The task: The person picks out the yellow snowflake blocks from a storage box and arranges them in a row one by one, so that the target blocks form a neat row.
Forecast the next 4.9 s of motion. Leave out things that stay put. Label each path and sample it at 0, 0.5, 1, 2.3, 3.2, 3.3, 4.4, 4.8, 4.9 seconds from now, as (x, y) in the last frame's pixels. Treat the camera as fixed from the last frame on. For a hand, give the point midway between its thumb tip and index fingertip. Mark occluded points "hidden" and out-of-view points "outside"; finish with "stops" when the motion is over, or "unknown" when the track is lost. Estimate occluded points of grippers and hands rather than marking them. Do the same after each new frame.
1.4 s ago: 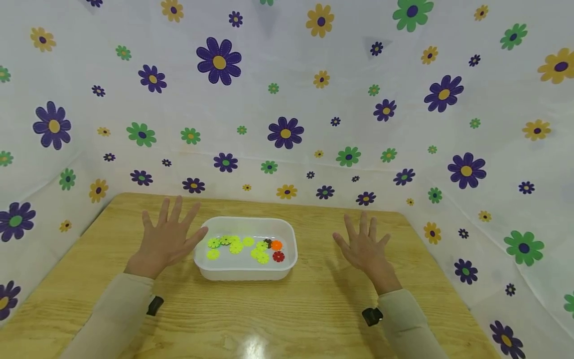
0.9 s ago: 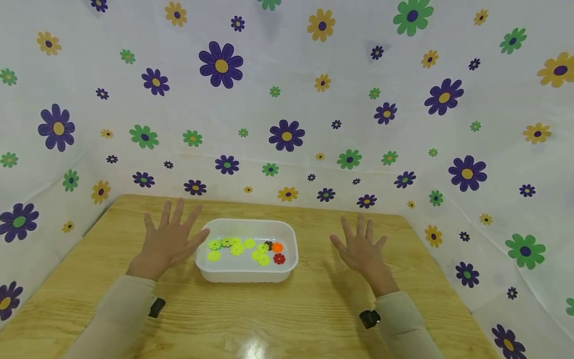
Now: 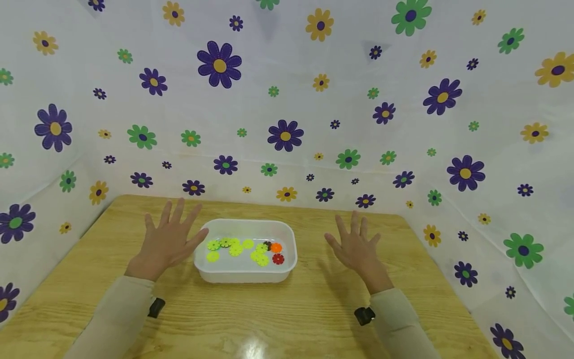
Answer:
yellow snowflake block: (263, 261) (263, 261) (263, 261) (261, 260) (288, 235) (293, 235) (318, 250) (318, 254) (318, 254)
left hand: (209, 216) (207, 222) (207, 230) stops
right hand: (332, 223) (320, 222) (287, 230) (265, 256) (291, 231) (294, 230) (321, 243) (320, 248) (320, 248)

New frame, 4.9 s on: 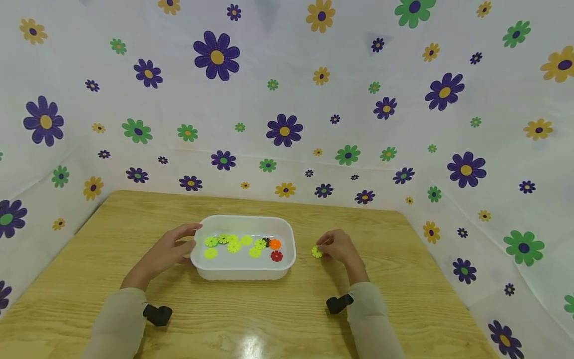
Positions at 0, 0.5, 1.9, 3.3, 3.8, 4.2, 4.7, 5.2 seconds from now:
yellow snowflake block: (260, 243) (260, 243) (260, 243) (260, 243) (260, 244) (260, 243) (260, 243) (271, 237)
right hand: (319, 245) (320, 247) (315, 237) (266, 238) (264, 240) (263, 241) (261, 237) (272, 232)

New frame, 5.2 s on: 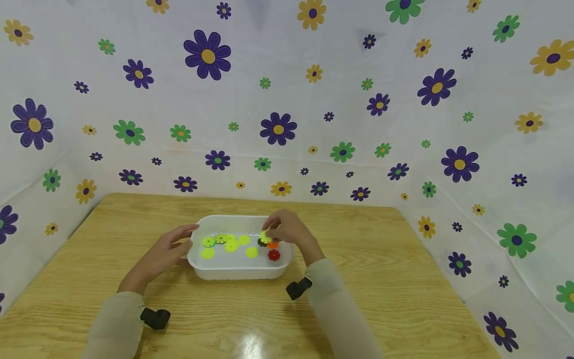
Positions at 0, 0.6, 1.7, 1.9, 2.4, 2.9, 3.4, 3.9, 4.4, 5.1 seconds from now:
yellow snowflake block: (266, 236) (284, 235) (316, 241) (321, 242) (329, 246) (330, 250) stops
right hand: (268, 231) (285, 229) (317, 235) (323, 237) (331, 240) (332, 244) (331, 247) (330, 247) (332, 244) (306, 229)

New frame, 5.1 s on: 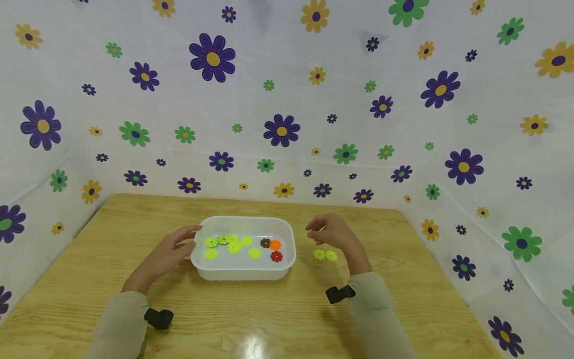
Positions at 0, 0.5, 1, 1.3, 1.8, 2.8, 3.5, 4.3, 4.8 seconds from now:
yellow snowflake block: (255, 253) (255, 253) (255, 253) (255, 253) (254, 254) (255, 255) (258, 252) (273, 243) (288, 238)
right hand: (309, 231) (283, 233) (266, 242) (261, 244) (257, 248) (258, 250) (260, 246) (275, 237) (290, 233)

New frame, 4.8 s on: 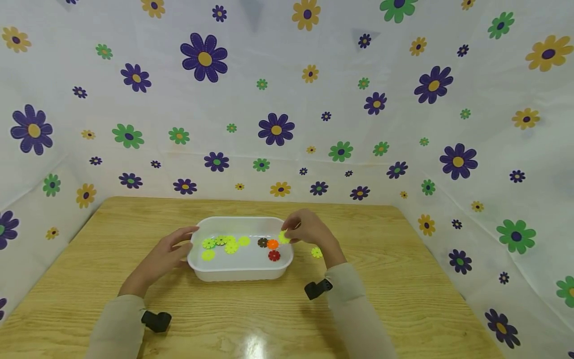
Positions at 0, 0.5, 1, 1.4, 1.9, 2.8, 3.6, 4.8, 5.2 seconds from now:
yellow snowflake block: (284, 237) (301, 238) (317, 241) (328, 244) (336, 248) (341, 252) stops
right hand: (286, 232) (303, 232) (319, 235) (330, 238) (337, 242) (343, 246) (341, 247) (315, 232) (298, 229)

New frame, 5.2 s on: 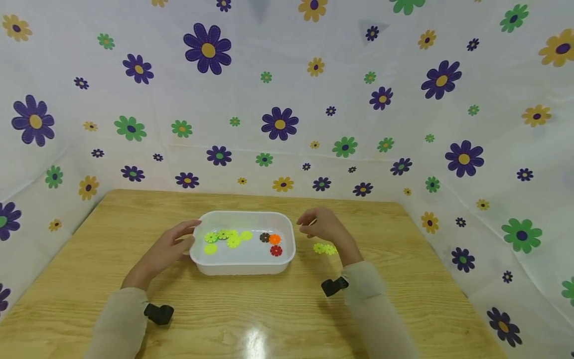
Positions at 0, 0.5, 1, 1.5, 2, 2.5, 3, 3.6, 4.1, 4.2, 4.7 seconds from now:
yellow snowflake block: (234, 241) (234, 241) (234, 241) (234, 241) (234, 241) (232, 241) (232, 242) (239, 241) (251, 236) (255, 234) (276, 231)
right hand: (301, 225) (287, 226) (276, 226) (257, 233) (243, 238) (237, 239) (237, 240) (243, 236) (255, 230) (258, 228) (279, 226)

